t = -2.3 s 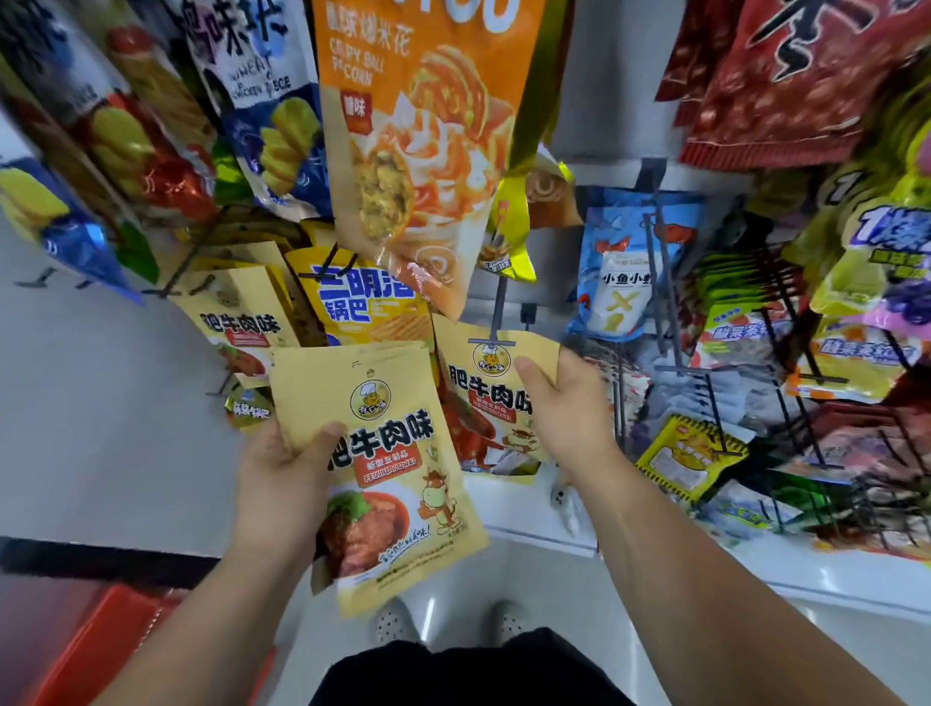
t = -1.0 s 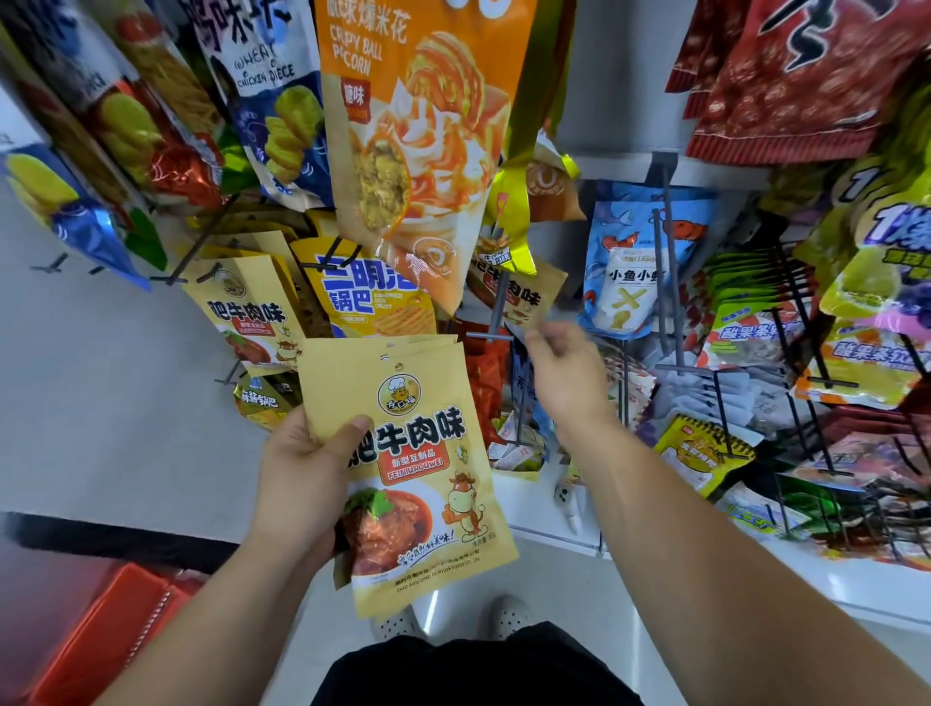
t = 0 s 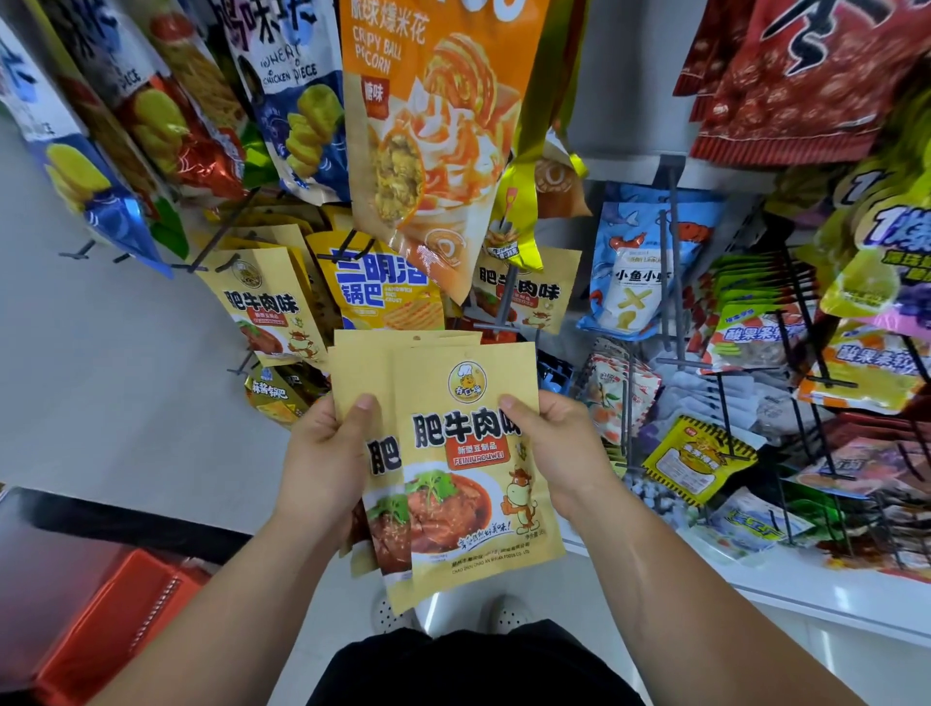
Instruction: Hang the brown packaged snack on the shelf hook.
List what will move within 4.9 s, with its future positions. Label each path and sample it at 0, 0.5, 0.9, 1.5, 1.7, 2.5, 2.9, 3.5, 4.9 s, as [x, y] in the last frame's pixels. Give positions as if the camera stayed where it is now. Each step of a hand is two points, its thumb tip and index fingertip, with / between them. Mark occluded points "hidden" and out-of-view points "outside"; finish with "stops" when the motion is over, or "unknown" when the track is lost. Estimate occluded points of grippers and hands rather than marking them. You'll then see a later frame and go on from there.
brown beef-flavor snack packet: [474, 459] [508, 416] [508, 406] [520, 334] [527, 320] [529, 301] [529, 301] [529, 301] hidden
brown beef-flavor snack packet: [375, 466] [384, 453] [389, 450] [412, 449] [425, 453] [470, 478] [476, 474] [506, 405] [520, 306]
brown beef-flavor snack packet: hidden hidden hidden hidden hidden hidden [384, 462] [372, 440] [441, 459]
left hand: [363, 399]/[384, 388] [323, 389]/[341, 398] [329, 391]/[340, 414] [341, 388]/[362, 378] [356, 387]/[376, 376] [399, 395]/[420, 385] [373, 395]/[403, 386] [311, 389]/[337, 410] [391, 398]/[402, 380]
right hand: [504, 402]/[492, 402] [543, 372]/[532, 371] [537, 367]/[525, 372] [552, 294]/[556, 330] [558, 276]/[561, 319] [498, 402]/[531, 435] [505, 401]/[507, 420] [536, 362]/[526, 355] [501, 397]/[503, 393]

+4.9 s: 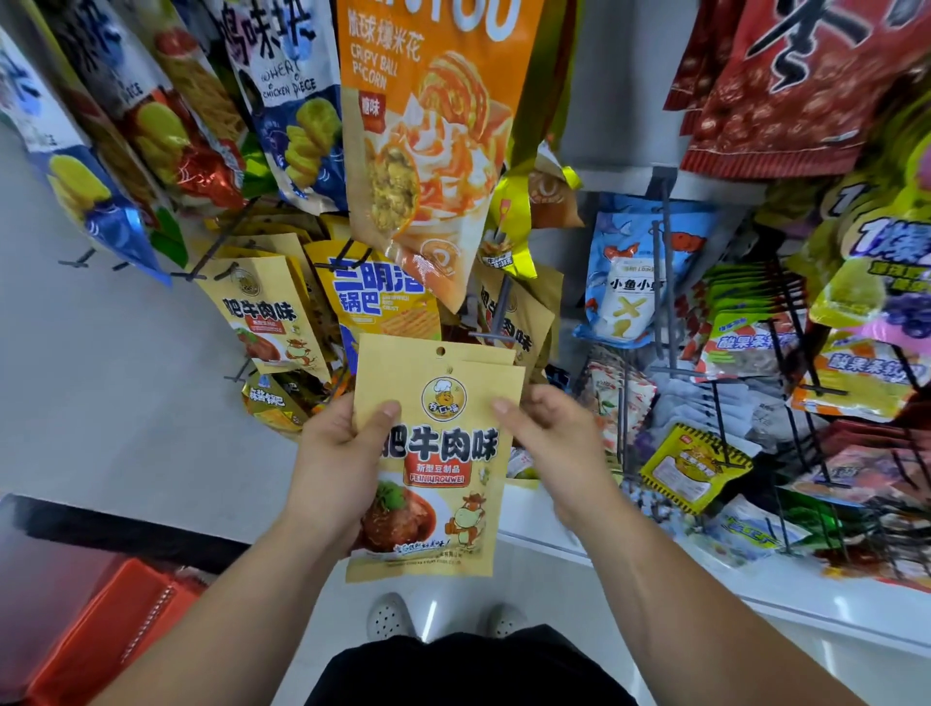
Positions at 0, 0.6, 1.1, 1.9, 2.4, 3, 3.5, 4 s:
brown beef-flavor snack packet: [436, 466] [477, 460] [498, 409] [519, 343] [509, 328] stops
brown beef-flavor snack packet: hidden [378, 444] [365, 454] [397, 447] [429, 451] [381, 422] [344, 409] [330, 409]
left hand: [386, 405]/[397, 387] [351, 399]/[380, 397] [310, 414]/[334, 425] [338, 404]/[369, 407] [372, 407]/[403, 403] [238, 367]/[243, 369] [239, 300]/[240, 313] [222, 315]/[236, 316]
right hand: [496, 404]/[498, 400] [517, 395]/[511, 405] [535, 359]/[535, 375] [548, 307]/[564, 338] [514, 380]/[506, 387] [413, 383]/[404, 374] [378, 374]/[380, 381] [369, 380]/[369, 382]

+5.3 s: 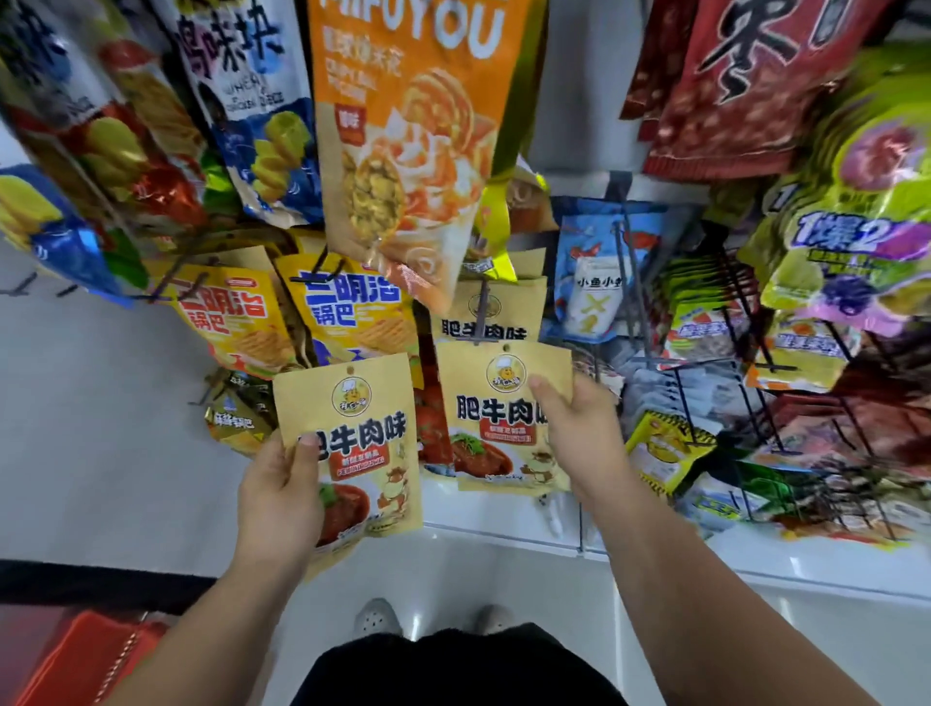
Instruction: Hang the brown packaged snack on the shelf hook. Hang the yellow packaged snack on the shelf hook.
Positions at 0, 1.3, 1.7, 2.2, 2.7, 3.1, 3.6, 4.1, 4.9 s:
brown beef-flavor snack packet: [505, 416] [490, 363] [497, 338] [496, 308] [496, 308] hidden hidden hidden hidden
brown beef-flavor snack packet: [355, 454] [378, 442] [425, 451] [469, 423] [470, 411] [481, 360] [484, 348] [496, 356] [496, 356]
yellow snack packet with red lettering: [230, 313] [230, 313] [230, 313] [230, 313] [230, 313] [230, 313] [230, 313] [230, 313] [260, 323]
left hand: [307, 432]/[324, 422] [327, 417]/[349, 402] [378, 410]/[402, 405] [429, 382]/[445, 376] [431, 374]/[448, 372] [440, 332]/[448, 356] [436, 324]/[429, 339] [302, 368]/[292, 379] [194, 309]/[199, 310]
right hand: [536, 370]/[528, 380] [508, 319]/[503, 348] [524, 350]/[519, 361] [516, 363]/[524, 394] [510, 352]/[526, 386] [518, 317]/[547, 346] [526, 315]/[540, 329] [406, 383]/[415, 385] [352, 291]/[399, 291]

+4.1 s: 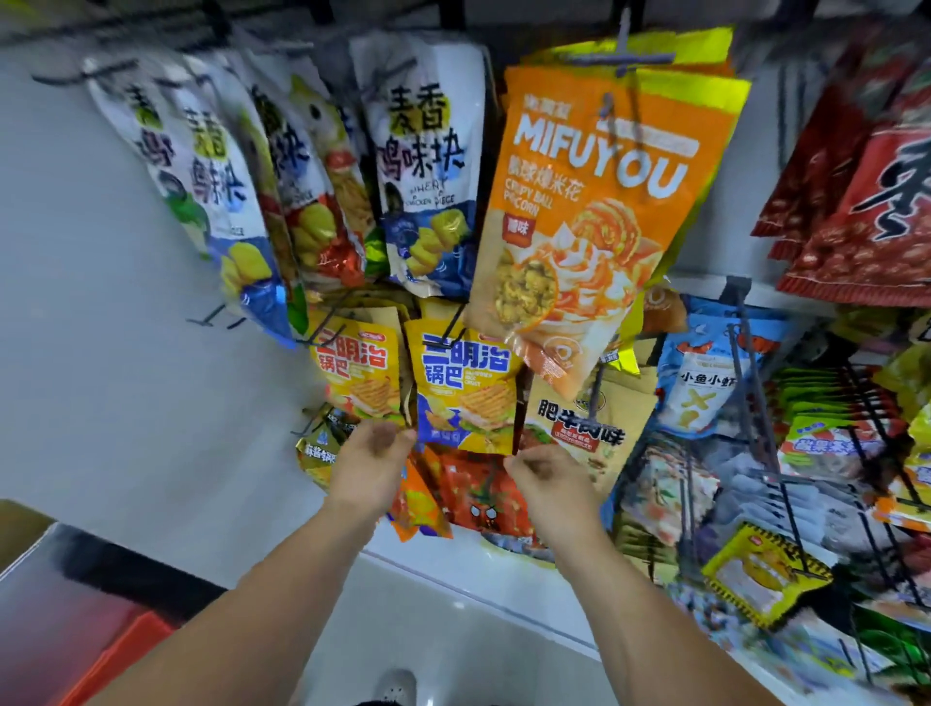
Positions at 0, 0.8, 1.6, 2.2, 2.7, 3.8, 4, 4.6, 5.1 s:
yellow snack packet with blue lettering: [464, 384] [446, 382] [419, 401] [364, 465] [209, 422] [211, 365] [240, 355] [225, 300] [225, 300]
yellow snack packet with red lettering: [358, 370] [370, 371] [317, 393] [216, 449] [81, 433] [132, 402] [131, 399] [169, 373] [199, 359]
left hand: [419, 424]/[405, 431] [325, 353]/[326, 353] [295, 367]/[304, 372] [180, 432]/[195, 438] [67, 419]/[89, 421] [125, 408]/[140, 408] [125, 405]/[142, 404] [173, 369]/[189, 371] [207, 350]/[221, 352]
right hand: [510, 453]/[515, 456] [468, 358]/[506, 363] [463, 393]/[451, 417] [402, 438]/[387, 445] [252, 382]/[259, 413] [266, 343]/[266, 368] [287, 343]/[307, 347] [279, 331]/[285, 352] [266, 338]/[271, 349]

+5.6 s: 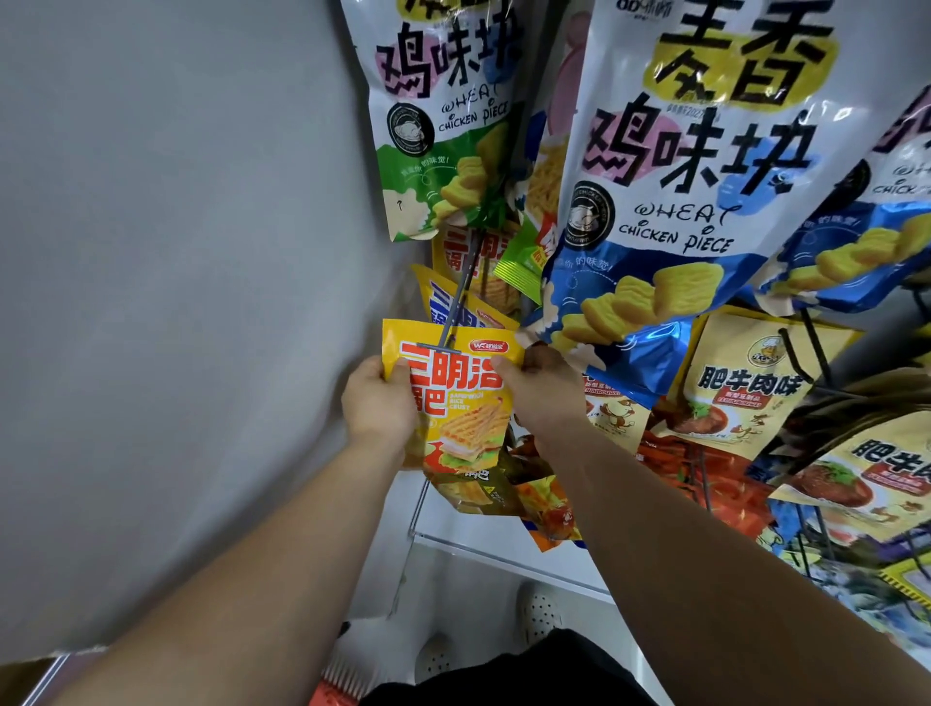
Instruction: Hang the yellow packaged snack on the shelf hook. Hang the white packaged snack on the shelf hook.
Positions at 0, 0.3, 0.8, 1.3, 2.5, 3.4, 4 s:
yellow snack packet with red lettering: [454, 393] [461, 355] [461, 363] [461, 363] [461, 363] hidden hidden
white and green chicken snack bag: [441, 90] [441, 90] [441, 90] [441, 90] [416, 135] [664, 483] hidden
white and blue chicken snack bag: [687, 182] [687, 182] [687, 182] [687, 182] [698, 214] [797, 467] outside
left hand: [398, 359]/[409, 368] [408, 328]/[413, 341] [377, 359]/[389, 347] [447, 92]/[390, 92] [337, 27]/[384, 65] [670, 357]/[739, 329] outside
right hand: [496, 350]/[504, 376] [529, 357]/[539, 333] [498, 375]/[498, 369] [719, 149]/[778, 103] [817, 103]/[807, 175] outside/[914, 282] outside

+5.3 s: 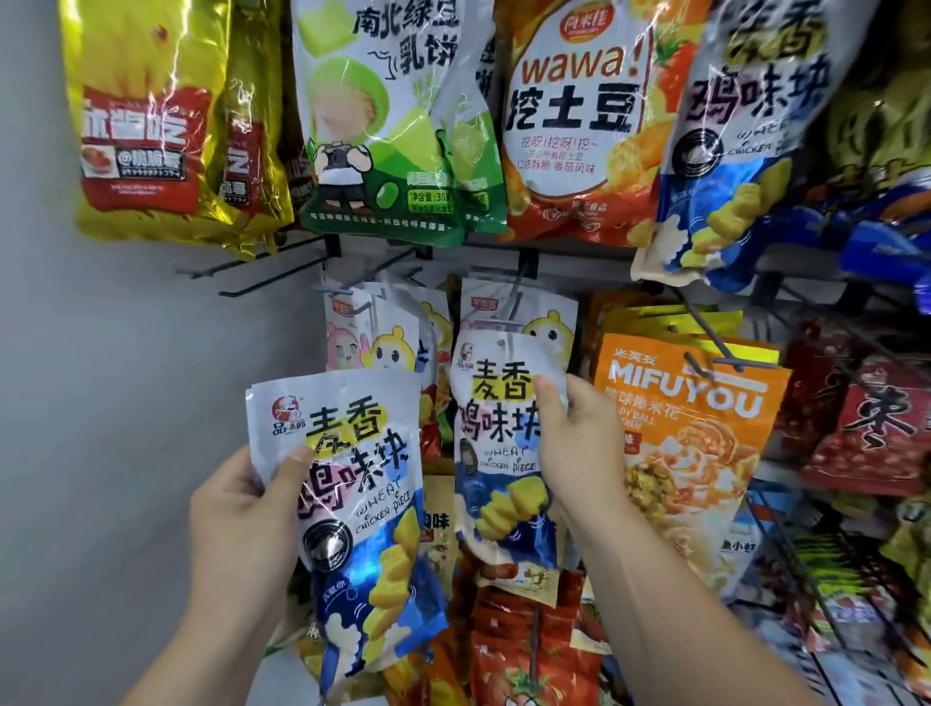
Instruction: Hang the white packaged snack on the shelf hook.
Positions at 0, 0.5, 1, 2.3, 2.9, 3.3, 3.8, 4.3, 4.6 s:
white and green chicken snack bag: hidden hidden hidden hidden hidden hidden [628, 178] [564, 167] [582, 166]
white and blue chicken snack bag: [356, 517] [380, 502] [524, 236] [576, 232] [595, 241] [669, 246] [780, 223] [832, 141] [802, 166]
white and blue chicken snack bag: [506, 444] [608, 496] [860, 212] [799, 132] [756, 126] outside outside hidden hidden
left hand: [299, 447]/[312, 438] [323, 395]/[327, 378] [451, 71]/[452, 70] [521, 88]/[519, 108] [533, 109]/[550, 90] [608, 118]/[615, 92] outside/[654, 76] outside/[483, 123] [529, 11]/[486, 134]
right hand: [542, 377]/[559, 426] [673, 356]/[699, 430] outside [706, 151]/[736, 50] [709, 113]/[719, 34] outside/[773, 113] outside/[885, 51] outside outside

